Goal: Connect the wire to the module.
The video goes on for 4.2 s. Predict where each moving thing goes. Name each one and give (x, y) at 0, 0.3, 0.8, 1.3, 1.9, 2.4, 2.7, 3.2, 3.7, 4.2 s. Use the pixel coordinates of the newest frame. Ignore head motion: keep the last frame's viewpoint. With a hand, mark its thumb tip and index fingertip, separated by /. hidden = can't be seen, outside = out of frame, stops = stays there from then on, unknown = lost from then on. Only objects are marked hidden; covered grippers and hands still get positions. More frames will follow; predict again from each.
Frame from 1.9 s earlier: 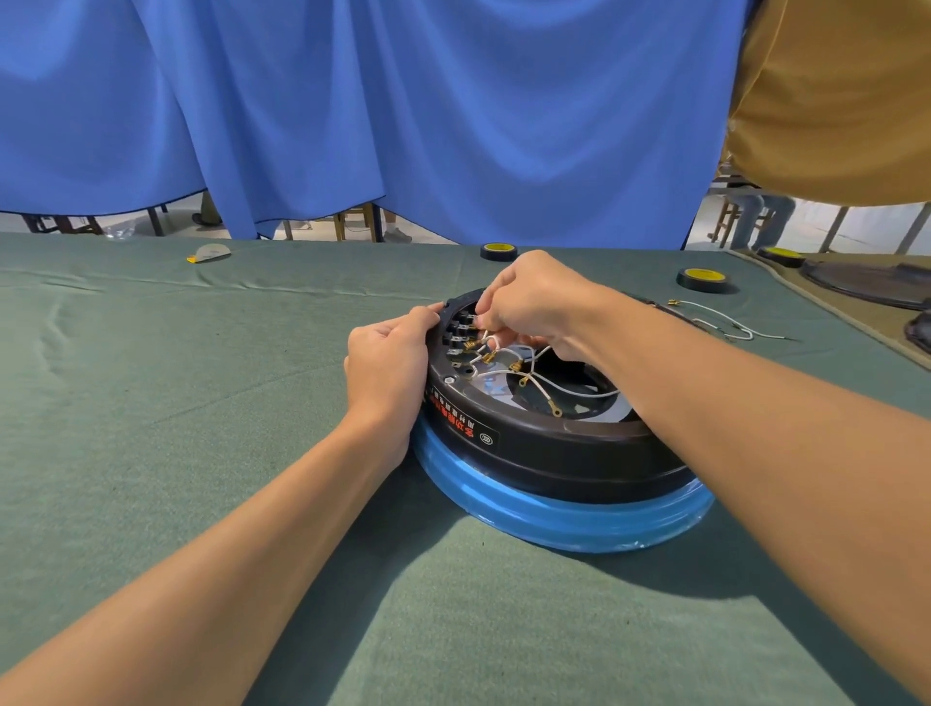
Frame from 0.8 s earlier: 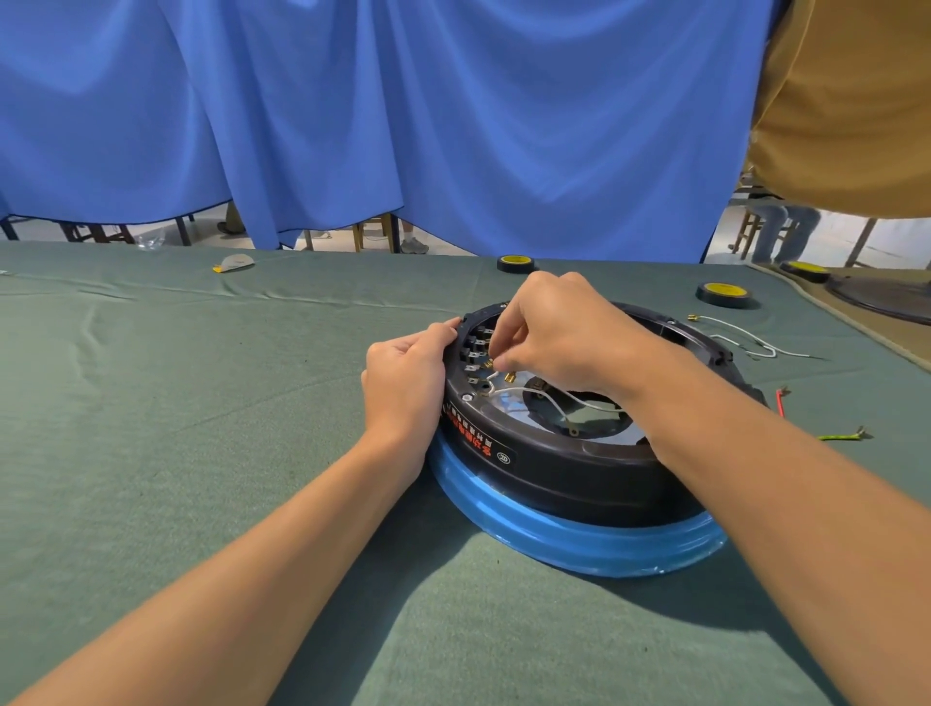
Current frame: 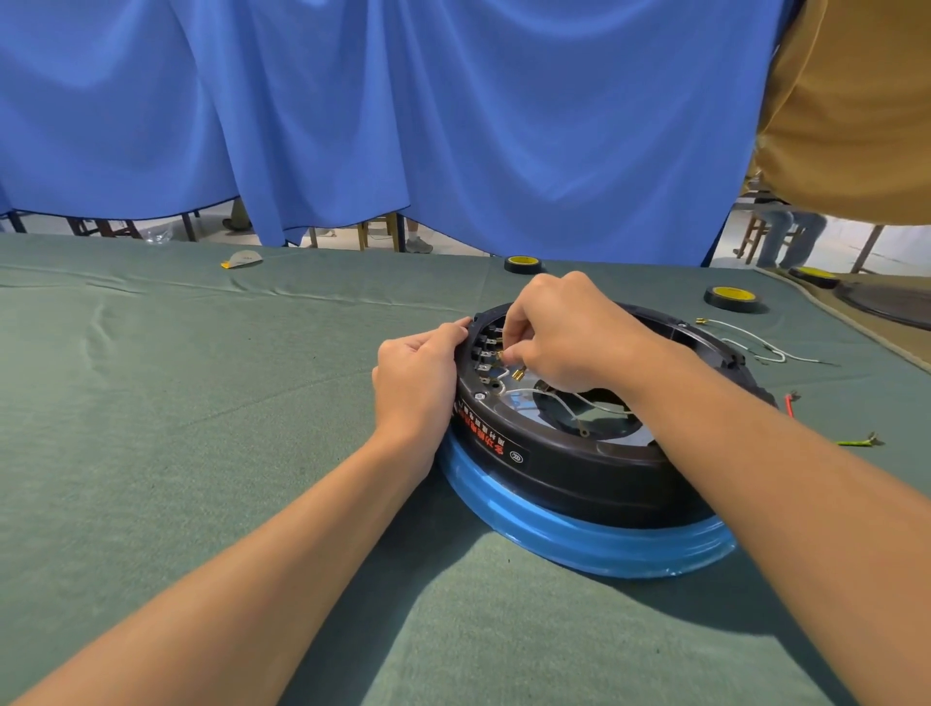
branched white wire harness: (547, 392) (547, 391) (546, 388) (546, 388) (546, 388) (545, 388) (546, 392) (514, 389) (534, 386) (548, 382)
left hand: (471, 324)/(480, 355) (468, 327)/(496, 345) (472, 326)/(495, 351) (471, 323)/(499, 341) (472, 324)/(496, 347) (472, 326)/(485, 358) (473, 320)/(495, 346) (470, 321)/(496, 331) (474, 325)/(497, 327) (466, 337)/(484, 320)
right hand: (504, 348)/(506, 352) (504, 348)/(502, 351) (507, 343)/(502, 342) (514, 338)/(510, 345) (500, 333)/(508, 333) (497, 338)/(505, 337) (499, 342)/(497, 341) (492, 371)/(489, 366) (496, 369)/(496, 363) (501, 362)/(495, 358)

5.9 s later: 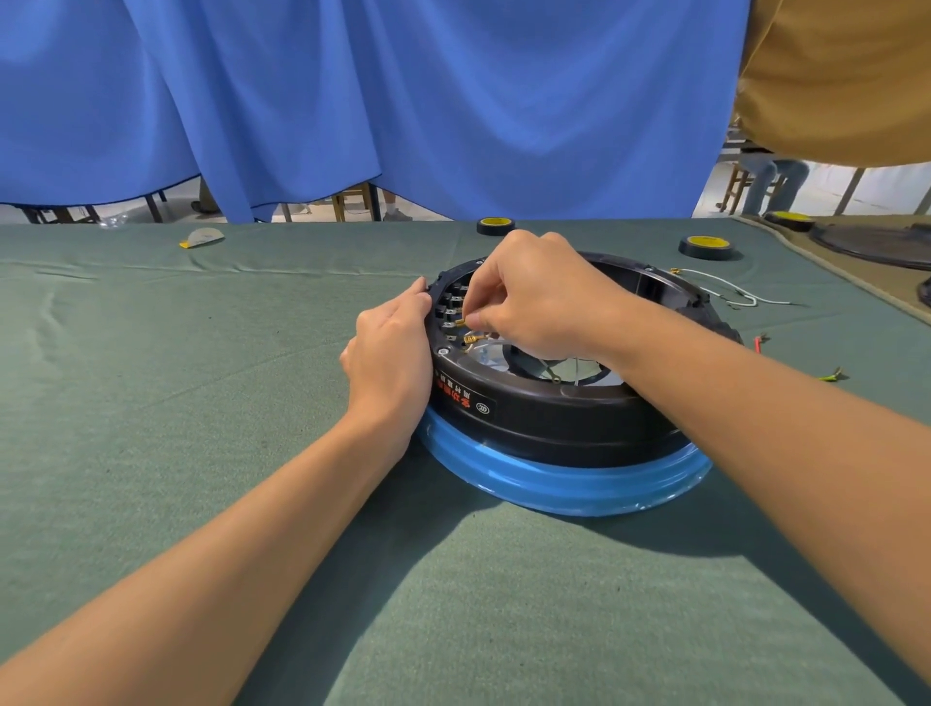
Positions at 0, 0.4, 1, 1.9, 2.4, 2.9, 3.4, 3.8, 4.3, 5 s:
branched white wire harness: (492, 342) (488, 342) (481, 339) (478, 340) (495, 338) (514, 340) (485, 343) (486, 342) (502, 338) (469, 333)
right hand: (461, 308)/(458, 318) (461, 312)/(456, 317) (458, 314)/(447, 316) (465, 310)/(459, 314) (465, 318)/(445, 315) (469, 308)/(461, 314) (466, 308)/(463, 309) (462, 312)/(455, 315) (462, 313)/(455, 309) (464, 332)/(460, 338)

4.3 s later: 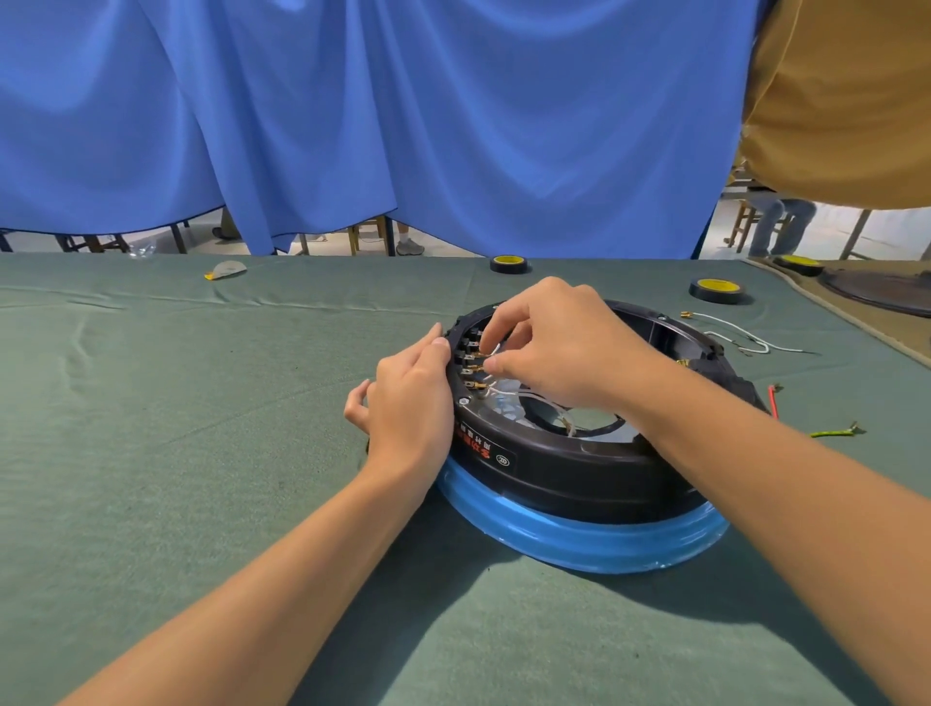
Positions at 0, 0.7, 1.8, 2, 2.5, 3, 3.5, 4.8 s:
round black appliance housing: (598, 410) (598, 411) (594, 407) (589, 400) (536, 391) (514, 389) (488, 389) (508, 386)
branched white wire harness: (521, 393) (489, 389) (517, 364) stops
short white wire with brass terminals: hidden hidden hidden hidden hidden hidden (713, 331) (708, 277)
left hand: (427, 336)/(441, 314) (429, 338)/(443, 315) (452, 340)/(451, 318) (453, 334)/(455, 317) (441, 318)/(464, 315) (694, 328)/(641, 357) (696, 372)/(650, 364) (688, 289)/(668, 284)
right hand: (479, 359)/(472, 354) (480, 378)/(477, 384) (516, 334)/(520, 351) (610, 318)/(610, 334) (621, 325)/(610, 337) (681, 326)/(675, 330) (725, 346)/(717, 335) (716, 248)/(718, 226)

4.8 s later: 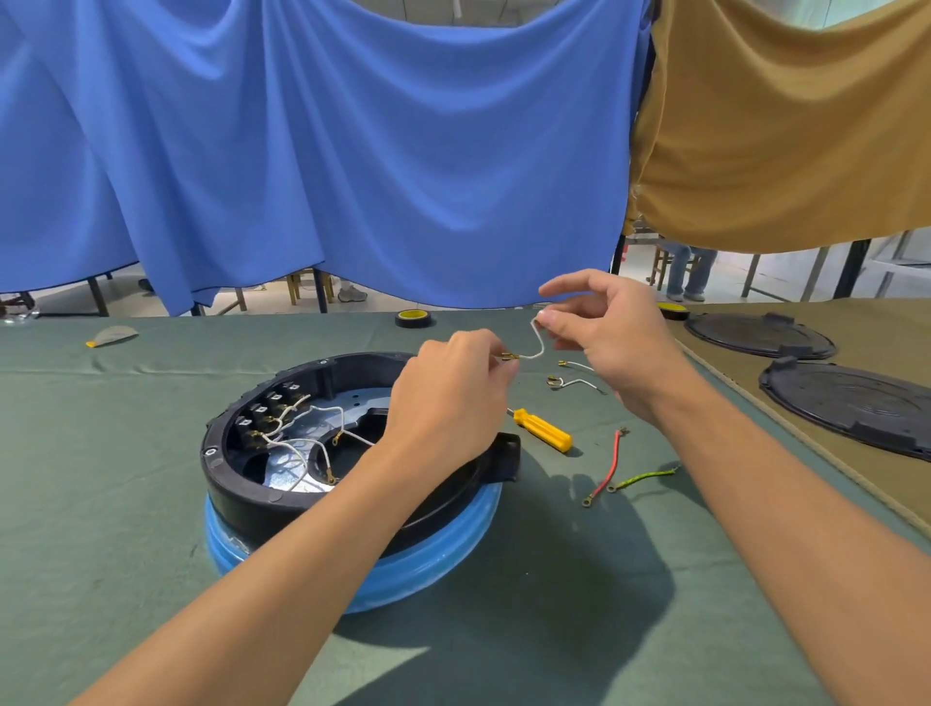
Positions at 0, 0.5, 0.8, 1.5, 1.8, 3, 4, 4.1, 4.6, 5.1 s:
round black appliance housing: (354, 456) (354, 456) (354, 456) (354, 456) (354, 456) (387, 462) stops
short white wire with brass terminals: (535, 341) (522, 337) (487, 322) (378, 378) (357, 396) (303, 451) (296, 455) (296, 456) (296, 452) (297, 443)
left hand: (513, 353)/(505, 347) (494, 335)/(502, 336) (458, 328)/(473, 331) (277, 313)/(296, 333) (214, 362)/(245, 365) (256, 425)/(278, 367) (256, 417)/(294, 380) (252, 418)/(291, 380) (251, 418)/(290, 378) (310, 398)/(333, 417)
right hand: (541, 315)/(540, 295) (530, 309)/(528, 293) (469, 336)/(459, 310) (383, 352)/(372, 350) (356, 372)/(344, 373) (294, 426)/(287, 436) (282, 421)/(273, 431) (280, 421)/(273, 428) (277, 420)/(268, 427) (493, 350)/(484, 366)

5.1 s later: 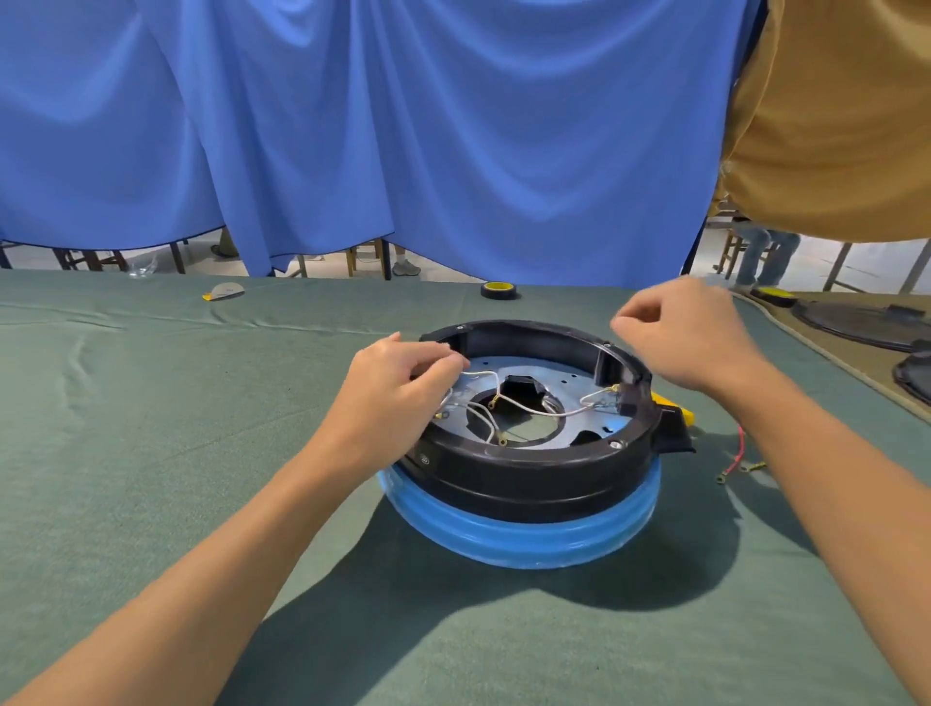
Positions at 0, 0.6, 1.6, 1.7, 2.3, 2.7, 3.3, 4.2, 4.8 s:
short white wire with brass terminals: (685, 363) (685, 363) (685, 371) (685, 364) (694, 293) (638, 289) (604, 297) (451, 363) (434, 376)
left hand: (455, 353)/(470, 373) (690, 366)/(639, 365) (679, 378)/(653, 379) (681, 378)/(654, 379) (608, 266)/(606, 270) (588, 271)/(590, 278) (563, 284)/(559, 273) (406, 349)/(418, 333) (407, 350)/(420, 325)
right hand: (622, 320)/(610, 336) (666, 379)/(672, 364) (656, 368)/(661, 368) (658, 367)/(661, 371) (649, 247)/(645, 271) (610, 242)/(594, 272) (569, 298)/(554, 292) (467, 353)/(466, 350) (451, 368)/(448, 369)

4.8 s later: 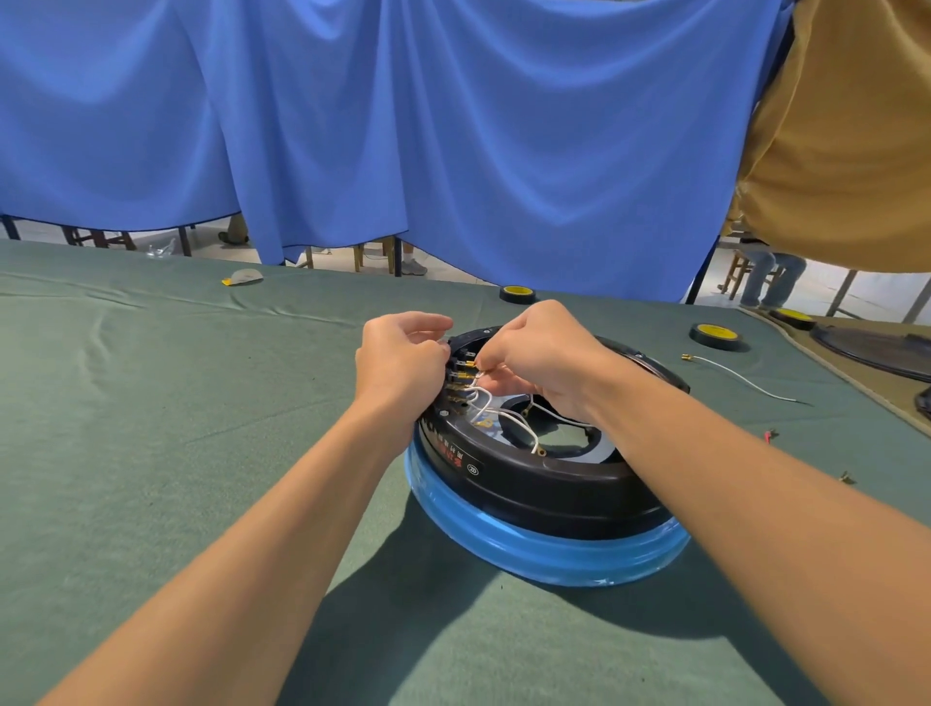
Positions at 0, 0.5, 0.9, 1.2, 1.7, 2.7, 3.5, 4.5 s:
right hand: (484, 368)/(480, 369) (485, 364)/(481, 367) (491, 358)/(483, 368) (491, 356)/(482, 367) (489, 357)/(481, 362) (465, 351)/(457, 353) (463, 373)/(457, 371) (469, 368)/(465, 368)

